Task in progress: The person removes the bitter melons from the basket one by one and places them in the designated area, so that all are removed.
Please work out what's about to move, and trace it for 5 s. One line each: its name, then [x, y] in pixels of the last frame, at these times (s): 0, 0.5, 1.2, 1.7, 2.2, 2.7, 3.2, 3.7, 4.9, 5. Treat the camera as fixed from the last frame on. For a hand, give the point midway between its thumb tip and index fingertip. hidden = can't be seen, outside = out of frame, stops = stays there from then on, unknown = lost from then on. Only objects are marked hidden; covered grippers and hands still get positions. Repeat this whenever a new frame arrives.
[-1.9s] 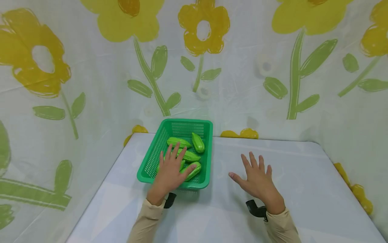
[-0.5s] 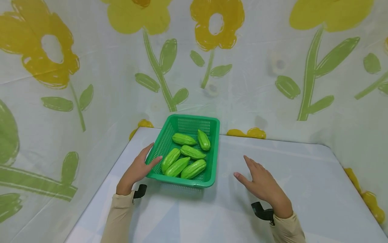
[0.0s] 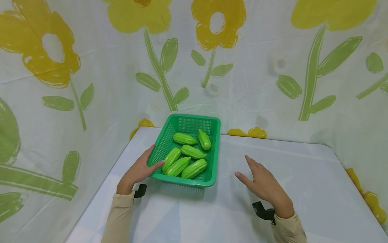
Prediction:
right hand: [240, 165] [238, 167] [233, 164] [230, 159] [222, 152] [214, 139] [203, 128] [195, 132] [192, 146] [192, 146]

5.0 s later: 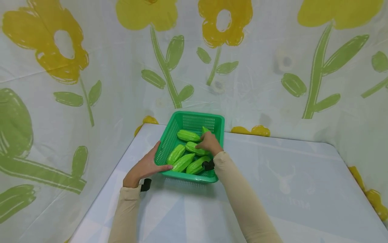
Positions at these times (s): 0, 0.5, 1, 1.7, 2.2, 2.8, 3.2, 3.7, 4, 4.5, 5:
green bitter melon: [196, 148] [196, 148] [196, 148] [194, 146] [194, 144] [195, 142] [196, 141] [199, 138] [201, 136] [206, 134] [213, 133]
right hand: [196, 143] [196, 147] [195, 148] [194, 145] [193, 144] [194, 141] [195, 140] [199, 137] [202, 135] [207, 133] [214, 132]

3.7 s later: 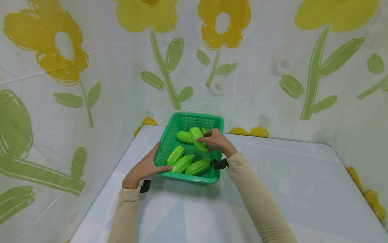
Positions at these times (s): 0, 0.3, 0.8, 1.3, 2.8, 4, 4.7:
green bitter melon: [198, 139] [201, 138] [205, 136] [213, 134] [231, 140] [238, 152] [238, 157]
right hand: [198, 138] [201, 136] [206, 134] [214, 133] [232, 138] [239, 152] [240, 157]

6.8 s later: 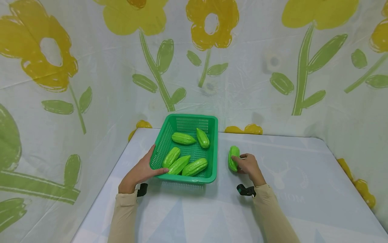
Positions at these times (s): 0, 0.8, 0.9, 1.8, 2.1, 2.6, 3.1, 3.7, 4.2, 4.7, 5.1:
right hand: [236, 158] [238, 158] [238, 157] [238, 148] [234, 142] [222, 135] [211, 130] [198, 134] [191, 136] [185, 138] [180, 142]

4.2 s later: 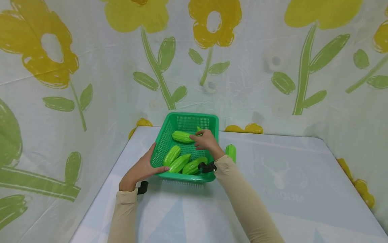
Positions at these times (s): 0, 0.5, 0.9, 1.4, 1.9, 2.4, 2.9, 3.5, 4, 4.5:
green bitter melon: [172, 157] [172, 157] [172, 157] [172, 157] [172, 157] [171, 156] [170, 155] [170, 153] [170, 150] [171, 148]
right hand: [191, 135] [186, 136] [181, 140] [175, 146] [175, 151] [174, 150] [172, 151] [171, 151] [171, 146] [174, 141]

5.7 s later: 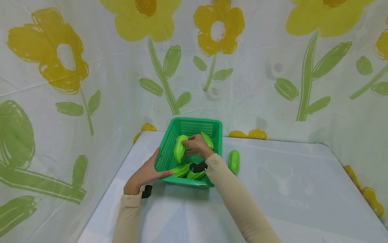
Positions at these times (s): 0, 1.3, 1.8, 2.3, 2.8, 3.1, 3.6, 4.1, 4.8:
green bitter melon: [180, 148] [193, 144] [201, 143] [208, 142] [216, 142] [222, 142] [229, 143] [236, 145] [245, 149]
right hand: [184, 141] [196, 136] [204, 135] [212, 134] [220, 134] [226, 135] [233, 136] [240, 138] [250, 142]

